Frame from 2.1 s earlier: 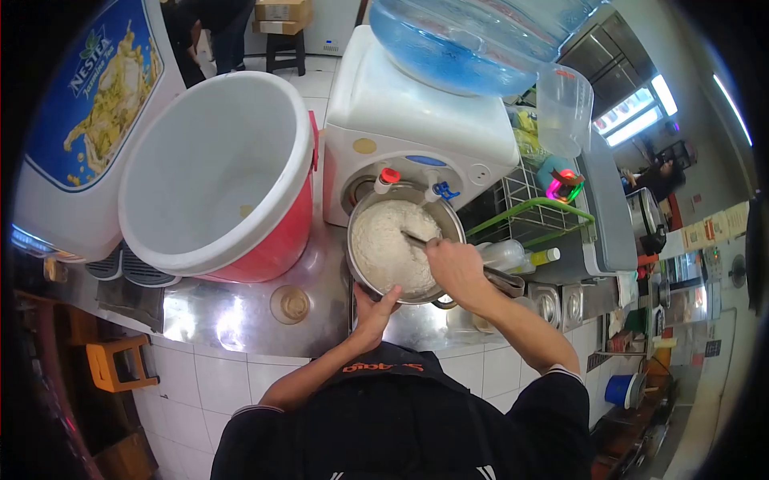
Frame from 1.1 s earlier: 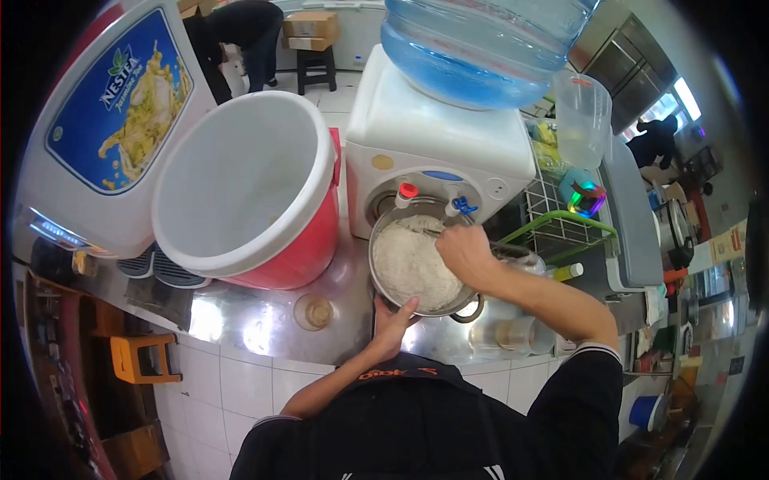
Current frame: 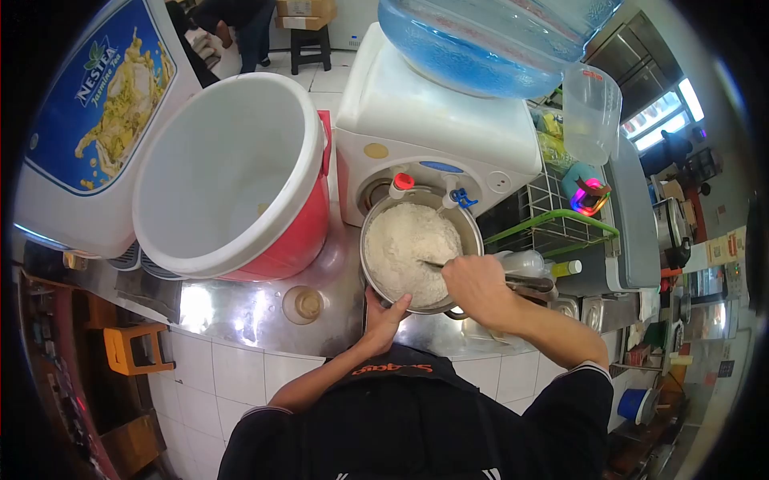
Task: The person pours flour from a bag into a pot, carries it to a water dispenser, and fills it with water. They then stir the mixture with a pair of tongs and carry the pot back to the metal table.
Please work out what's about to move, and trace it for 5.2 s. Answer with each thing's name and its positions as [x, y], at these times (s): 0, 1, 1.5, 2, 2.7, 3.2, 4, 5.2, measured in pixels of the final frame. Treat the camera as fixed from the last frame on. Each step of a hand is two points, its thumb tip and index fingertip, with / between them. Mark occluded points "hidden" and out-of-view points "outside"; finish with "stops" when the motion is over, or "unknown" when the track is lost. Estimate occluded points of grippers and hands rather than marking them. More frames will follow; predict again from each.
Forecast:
metal tongs: [484, 275] [493, 271] [495, 256] [482, 275] [478, 290] [475, 268] [480, 269] [498, 254]
left hand: [410, 294]/[382, 276] [403, 292]/[383, 274] [404, 291]/[385, 275] [408, 293]/[381, 276] [392, 287]/[369, 275] [381, 281]/[376, 270] [384, 281]/[375, 269] [385, 280]/[367, 266]
right hand: [462, 277]/[461, 279] [466, 273]/[469, 271] [472, 255]/[473, 254] [441, 283]/[455, 279] [452, 279]/[454, 282] [455, 259]/[455, 262] [458, 259]/[459, 263] [476, 263]/[478, 263]

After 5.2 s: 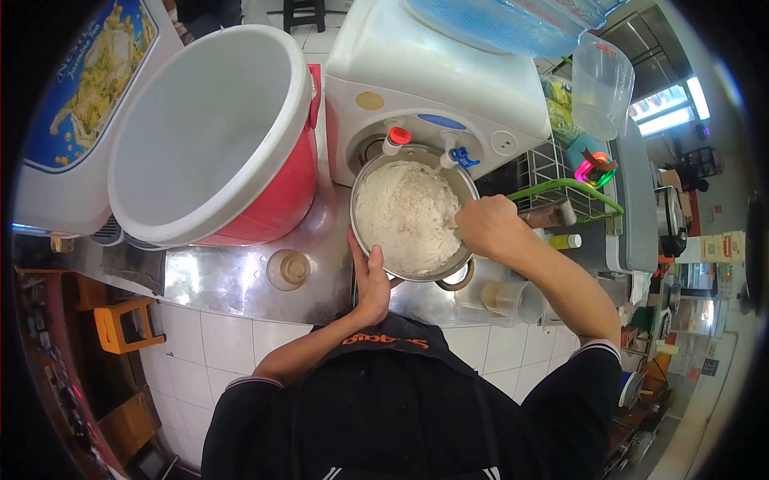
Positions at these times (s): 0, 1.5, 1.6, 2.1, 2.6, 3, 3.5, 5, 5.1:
metal tongs: [499, 221] [466, 251] [483, 251] [457, 227] [497, 227] [497, 222] [474, 248] [501, 247] [502, 250]
right hand: [475, 228]/[476, 229] [436, 240]/[439, 239] [445, 247]/[454, 245] [432, 219]/[436, 217] [474, 219]/[474, 211] [474, 220]/[474, 221] [435, 252]/[447, 252] [479, 242]/[478, 230] [482, 239]/[482, 229]

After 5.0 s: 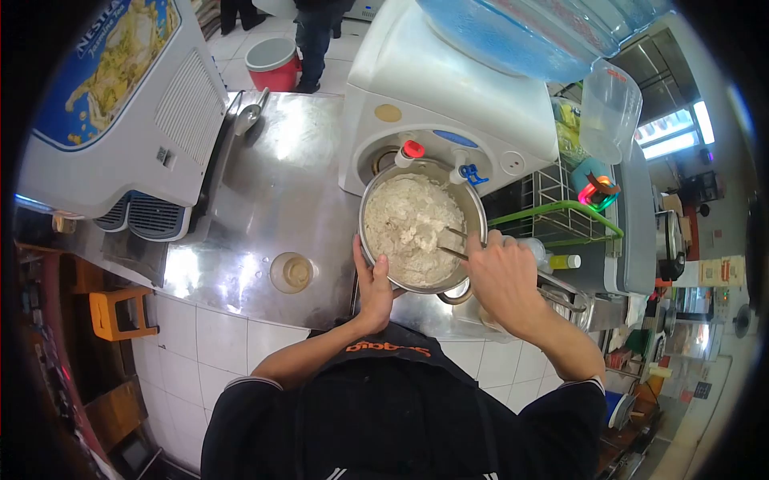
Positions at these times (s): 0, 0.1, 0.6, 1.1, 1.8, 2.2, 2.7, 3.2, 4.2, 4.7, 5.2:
metal tongs: [505, 264] [505, 267] [477, 244] [507, 242] [492, 248] [461, 250] [484, 271] [493, 271] [502, 267] [476, 250] [494, 240]
right hand: [484, 258]/[483, 246] [487, 254]/[487, 245] [457, 232]/[460, 234] [479, 236]/[483, 234] [463, 257]/[474, 255] [424, 239]/[434, 238] [456, 261]/[460, 259] [464, 255]/[467, 252] [473, 261]/[487, 258] [454, 235]/[457, 235] [477, 228]/[479, 219]

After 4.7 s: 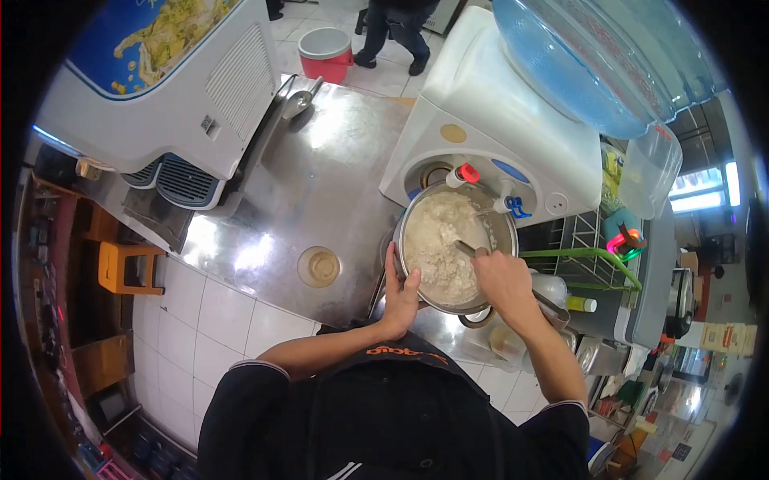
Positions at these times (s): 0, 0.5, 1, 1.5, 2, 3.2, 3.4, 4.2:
metal tongs: [506, 280] [525, 274] [525, 284] [500, 284] [498, 290] [514, 296] [508, 302] [507, 305]
left hand: [418, 266]/[394, 245] [419, 267]/[392, 244] [417, 266]/[389, 242] [418, 270]/[396, 247] [409, 268]/[401, 252] [417, 265]/[414, 252] stops
right hand: [488, 262]/[490, 262] [511, 260]/[514, 251] [507, 284]/[510, 278] [469, 281]/[474, 281] [475, 271]/[477, 267] [486, 286]/[487, 281] [475, 289]/[479, 287] [483, 294]/[483, 294]

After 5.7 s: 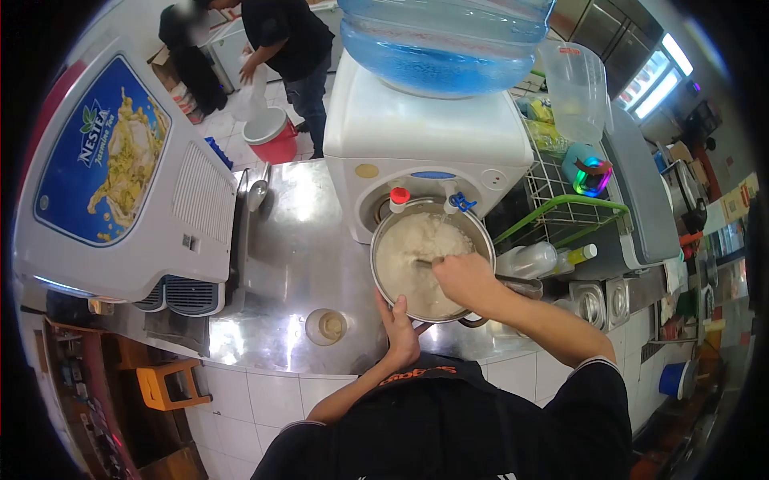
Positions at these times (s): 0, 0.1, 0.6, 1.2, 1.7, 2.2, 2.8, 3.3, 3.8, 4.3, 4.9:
steel pot with two handles: [433, 260] [433, 260] [433, 260] [433, 259] [432, 262] [431, 261] [431, 262] [426, 299] [431, 327] stops
metal tongs: [475, 274] [477, 285] [482, 294] [482, 277] [497, 263] [479, 263] [481, 266] [485, 314] [476, 341] [473, 337] [486, 347]
left hand: [401, 294]/[383, 283] [401, 294]/[384, 283] [400, 294]/[383, 282] [399, 294]/[389, 283] [405, 302]/[383, 281] [403, 304]/[386, 284] [396, 300]/[402, 289] [391, 334]/[392, 316] [396, 352]/[391, 341] outside outside
right hand: [447, 272]/[450, 272] [452, 285]/[454, 285] [454, 289]/[460, 289] [455, 273]/[459, 273] [469, 264]/[480, 263] [460, 215]/[468, 215] [482, 277]/[482, 241] [480, 327]/[480, 298] [472, 345]/[475, 337] [448, 338]/[461, 337] [461, 343]/[473, 342]

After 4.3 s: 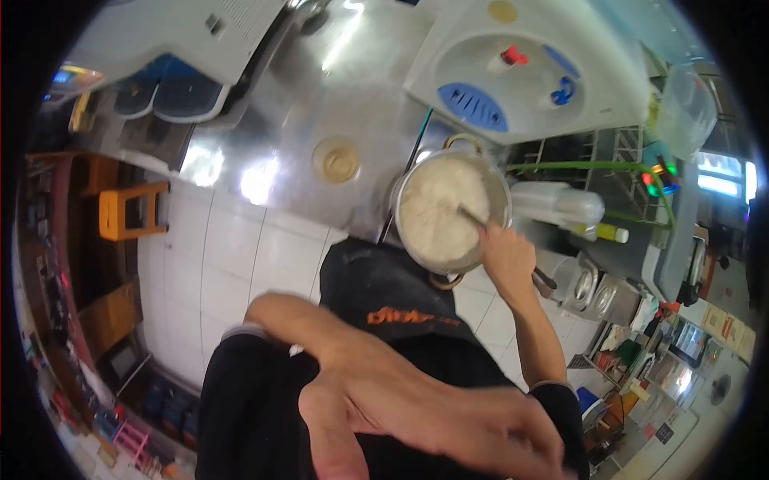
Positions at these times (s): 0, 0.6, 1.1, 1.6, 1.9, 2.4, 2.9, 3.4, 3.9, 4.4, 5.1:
metal tongs: [502, 244] [508, 262] [485, 249] [512, 252] [505, 254] [502, 235] [505, 241] [516, 239] [522, 262] [518, 250] [522, 248]
left hand: outside/[533, 473] [328, 461]/outside [380, 383]/[470, 372] [363, 310]/[368, 280] [364, 307]/[368, 278] [359, 311]/[374, 278] [379, 299]/[381, 278] [379, 278]/[380, 270] [543, 270]/[557, 239] [548, 282]/[559, 266] [384, 267]/[377, 255]
right hand: [474, 232]/[485, 238] [483, 245]/[493, 250] [479, 236]/[484, 241] [484, 236]/[495, 241] [479, 236]/[489, 242] [483, 228]/[490, 234] [482, 223]/[491, 229] [498, 226]/[498, 230] [462, 244]/[461, 233] [442, 264]/[443, 256] [526, 225]/[513, 242]

